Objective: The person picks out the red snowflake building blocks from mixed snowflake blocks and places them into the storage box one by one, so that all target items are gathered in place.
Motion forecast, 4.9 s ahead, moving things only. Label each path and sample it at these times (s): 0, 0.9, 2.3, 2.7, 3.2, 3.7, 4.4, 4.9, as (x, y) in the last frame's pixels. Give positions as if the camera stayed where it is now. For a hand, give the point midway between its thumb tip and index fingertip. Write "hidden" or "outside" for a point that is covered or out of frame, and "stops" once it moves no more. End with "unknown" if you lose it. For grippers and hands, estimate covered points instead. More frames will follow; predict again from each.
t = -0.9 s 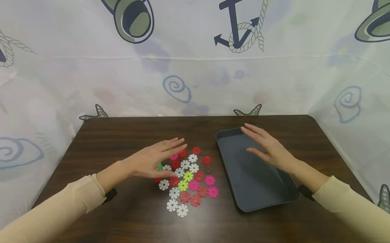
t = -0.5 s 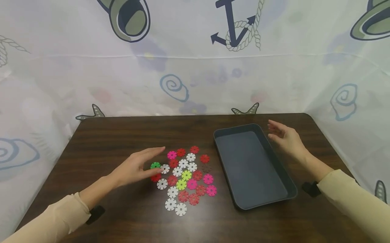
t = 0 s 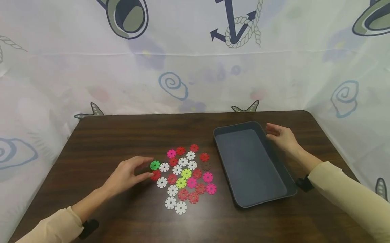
red snowflake block: (156, 175) (156, 175) (157, 173) (162, 164) (211, 139) (244, 134) (248, 135) (247, 136)
left hand: (148, 167) (145, 176) (153, 173) (157, 162) (203, 138) (237, 133) (241, 135) (239, 136)

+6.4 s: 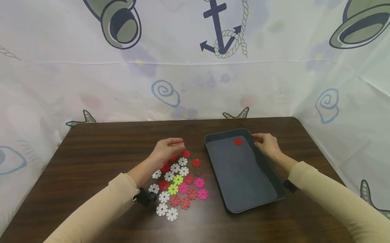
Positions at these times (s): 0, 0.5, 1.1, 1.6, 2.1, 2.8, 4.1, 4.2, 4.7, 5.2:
red snowflake block: (174, 159) (174, 159) (174, 159) (174, 157) (174, 156) (175, 157) (194, 148) (201, 147) (232, 144) (243, 148)
left hand: (178, 143) (166, 148) (167, 154) (168, 155) (169, 156) (170, 156) (188, 147) (195, 145) (226, 143) (238, 147)

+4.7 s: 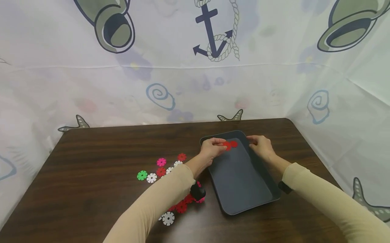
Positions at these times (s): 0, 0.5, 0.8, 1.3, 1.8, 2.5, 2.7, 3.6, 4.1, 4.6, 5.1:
red snowflake block: (227, 146) (238, 149) (239, 152) stops
left hand: (221, 145) (233, 148) (233, 151) (232, 151) (232, 151) (231, 150) (230, 150) (233, 144) (215, 146) (189, 155) (165, 158)

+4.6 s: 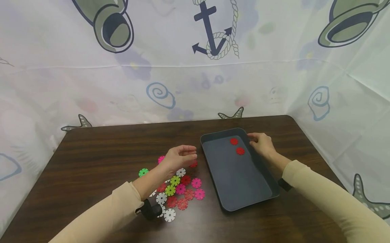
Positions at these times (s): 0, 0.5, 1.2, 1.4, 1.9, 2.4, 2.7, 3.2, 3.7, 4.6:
red snowflake block: (163, 170) (163, 170) (163, 170) (163, 170) (162, 169) (163, 169) (163, 169) (163, 170) (164, 170) (173, 161)
left hand: (190, 152) (166, 156) (157, 165) (157, 167) (157, 169) (158, 169) (158, 169) (158, 170) (160, 169) (169, 160)

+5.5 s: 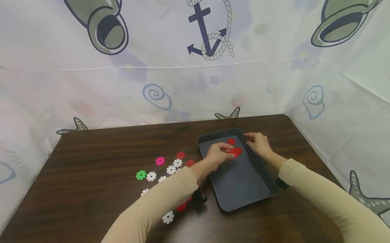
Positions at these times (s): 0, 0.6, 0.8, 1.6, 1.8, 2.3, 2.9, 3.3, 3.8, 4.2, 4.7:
red snowflake block: (235, 153) (243, 160) stops
left hand: (229, 153) (239, 159) (238, 160) (236, 159) (235, 158) (236, 156) (224, 153) (195, 160) (172, 171) (158, 177) (152, 185)

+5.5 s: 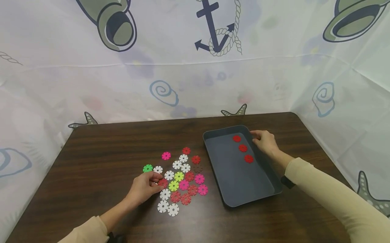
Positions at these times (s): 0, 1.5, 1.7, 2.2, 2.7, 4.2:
red snowflake block: (163, 184) (165, 184) (165, 183) (180, 172) (220, 161) (256, 169)
left hand: (159, 183) (161, 183) (161, 182) (175, 170) (214, 160) (250, 168)

